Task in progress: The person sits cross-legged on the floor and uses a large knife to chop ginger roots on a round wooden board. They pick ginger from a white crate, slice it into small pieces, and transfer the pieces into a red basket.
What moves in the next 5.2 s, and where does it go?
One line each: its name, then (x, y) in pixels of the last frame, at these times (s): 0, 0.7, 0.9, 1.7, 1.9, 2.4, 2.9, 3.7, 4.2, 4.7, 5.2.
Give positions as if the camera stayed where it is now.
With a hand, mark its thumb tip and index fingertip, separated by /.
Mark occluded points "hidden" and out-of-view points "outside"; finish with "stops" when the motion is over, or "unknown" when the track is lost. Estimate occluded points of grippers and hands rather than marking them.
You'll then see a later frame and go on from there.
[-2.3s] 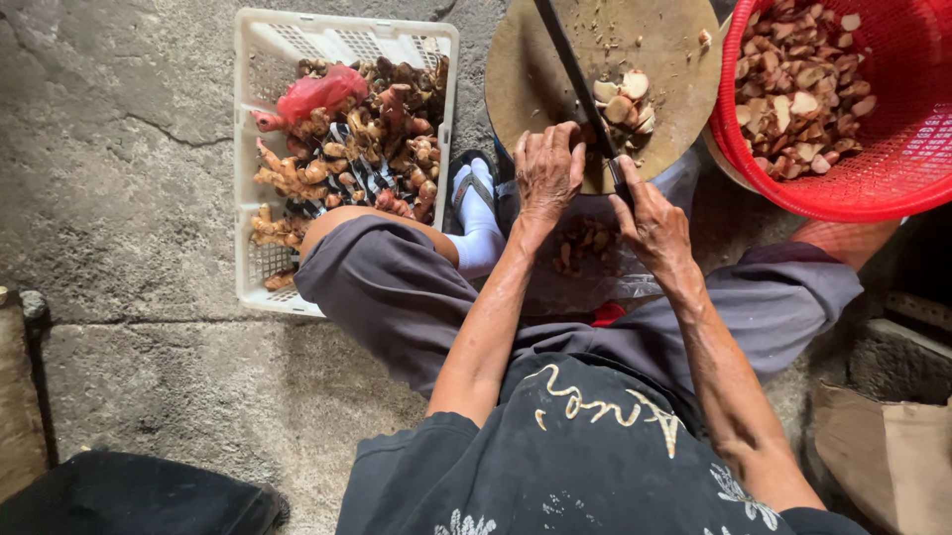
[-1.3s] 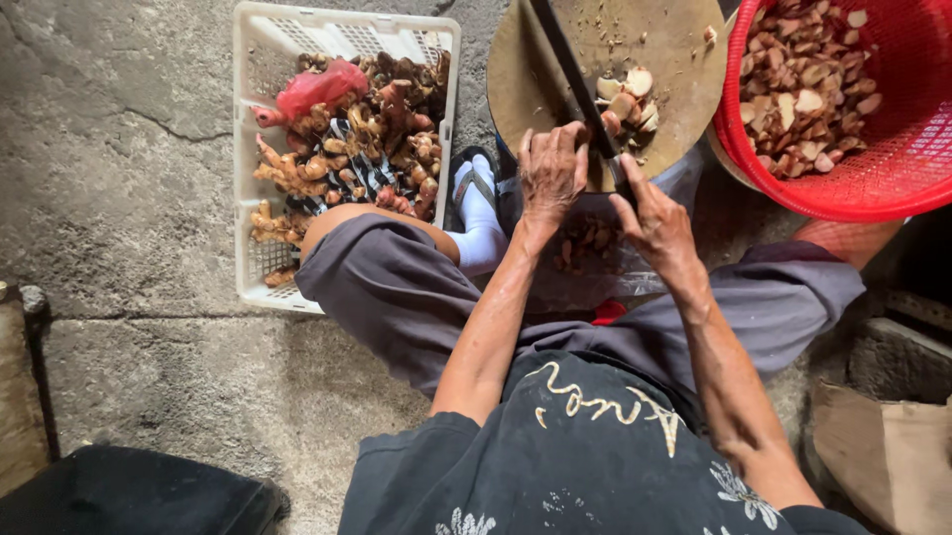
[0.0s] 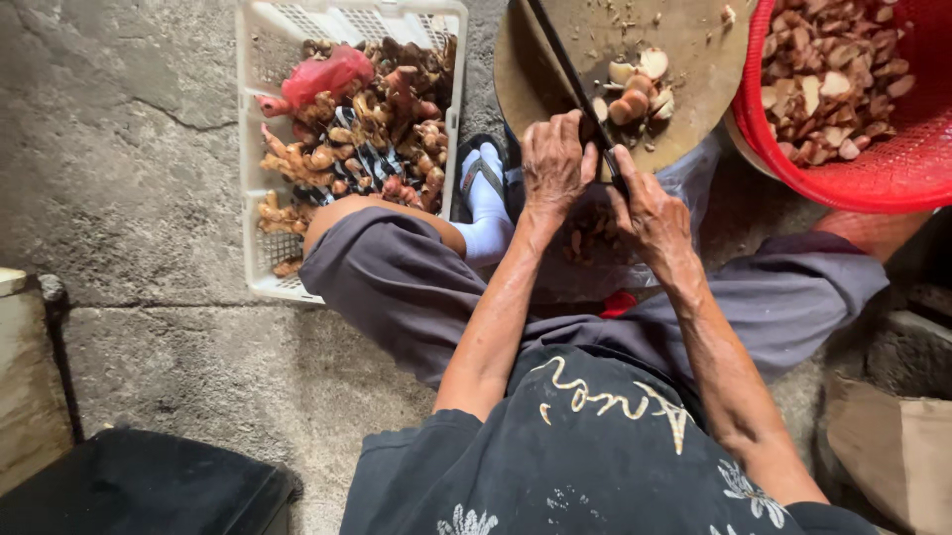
large black knife: (582, 97) (660, 102) (725, 156) (650, 202) (786, 189) (715, 158) (676, 96) (677, 105) (651, 114) (651, 129) (620, 121)
pile of ginger slices: (635, 91) (635, 91) (649, 90) (692, 71) hidden hidden hidden hidden hidden hidden hidden
knobby ginger root: hidden hidden hidden hidden hidden hidden (305, 170) (337, 201) (584, 118) (593, 134) (596, 143)
small ginger stub: (585, 129) (618, 176) hidden hidden hidden hidden hidden hidden hidden hidden hidden
left hand: (590, 141)/(577, 111) (614, 186)/(611, 162) (631, 132)/(616, 89) (691, 64)/(689, 38) (876, 42)/outside (541, 22)/outside (317, 206)/(317, 205) (356, 226)/(351, 228) (559, 160)/(551, 136) (584, 158)/(578, 130) (574, 163)/(585, 135)
right hand: (611, 192)/(620, 145) (663, 218)/(694, 174) (710, 259)/(744, 223) (640, 284)/(666, 243) (733, 285)/(786, 256) (695, 267)/(729, 227) (698, 213)/(716, 176) (690, 215)/(710, 174) (657, 216)/(682, 177) (642, 222)/(679, 180) (635, 213)/(656, 169)

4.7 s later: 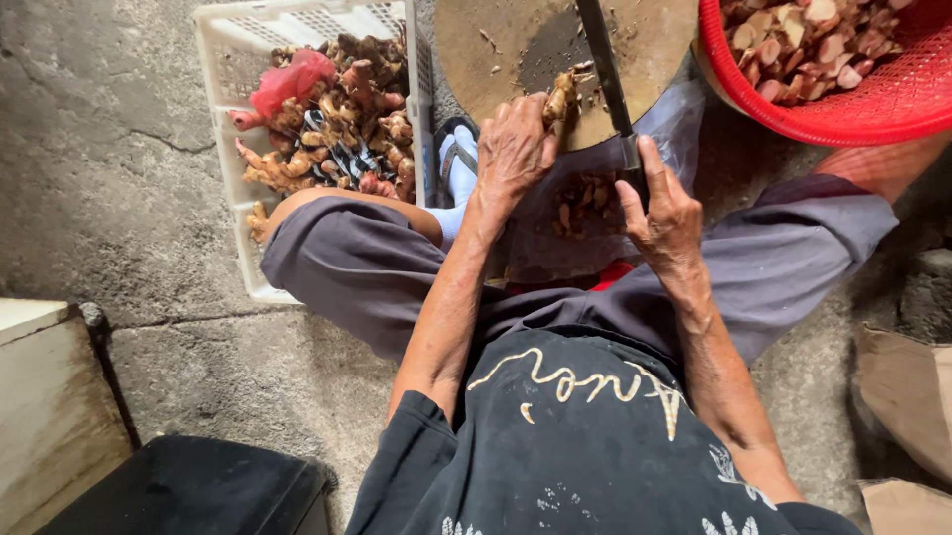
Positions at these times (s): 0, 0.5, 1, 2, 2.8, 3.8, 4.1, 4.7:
large black knife: (611, 86) (582, 83) (581, 78) (617, 75) (694, 107) (666, 56) (756, 87) (612, 53)
knobby ginger root: (559, 101) (565, 110) (573, 100) (541, 92) (587, 94) (571, 36) (648, 104) (578, 83)
left hand: (554, 128)/(542, 99) (547, 134)/(551, 103) (552, 128)/(557, 106) (526, 117)/(527, 86) (589, 113)/(593, 107) (574, 64)/(574, 52) (632, 133)/(629, 105) (562, 105)/(560, 86)
right hand: (618, 186)/(647, 137) (611, 178)/(626, 128) (615, 172)/(624, 120) (640, 180)/(663, 130) (686, 218)/(724, 175) (663, 161)/(699, 111) (724, 192)/(773, 140) (626, 147)/(644, 91)

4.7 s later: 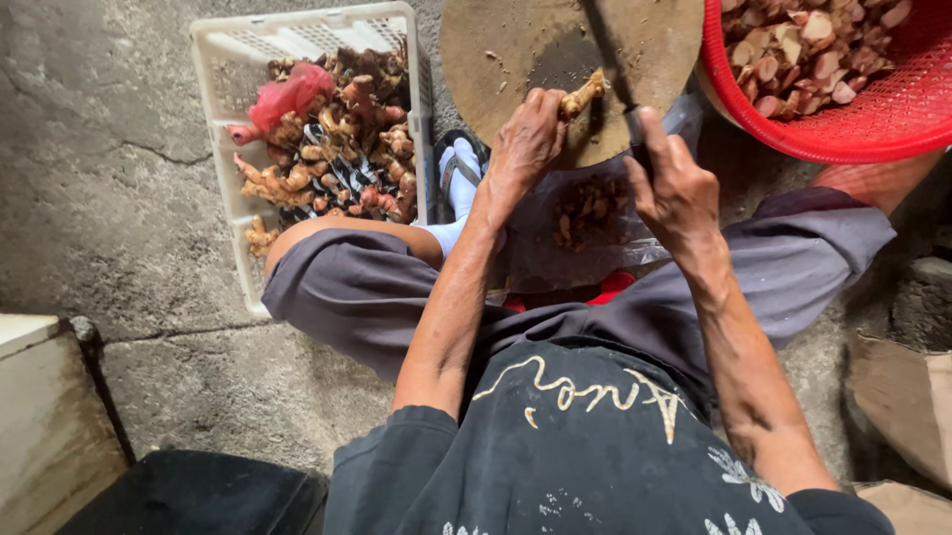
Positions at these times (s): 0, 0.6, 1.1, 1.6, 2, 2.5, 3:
large black knife: (614, 71) (587, 77) (606, 73) (597, 70) (575, 76) stops
knobby ginger root: (579, 98) (579, 102) (570, 95) (569, 93) (561, 97) stops
left hand: (563, 119)/(561, 101) (561, 120)/(559, 106) (547, 117)/(539, 107) (551, 117)/(541, 105) (552, 122)/(544, 108) (554, 122)/(544, 112) (558, 133)/(547, 117)
right hand: (628, 163)/(647, 110) (618, 170)/(629, 118) (625, 166)/(644, 113) (620, 161)/(636, 110) (603, 166)/(614, 115) (596, 173)/(605, 123) (600, 174)/(613, 125)

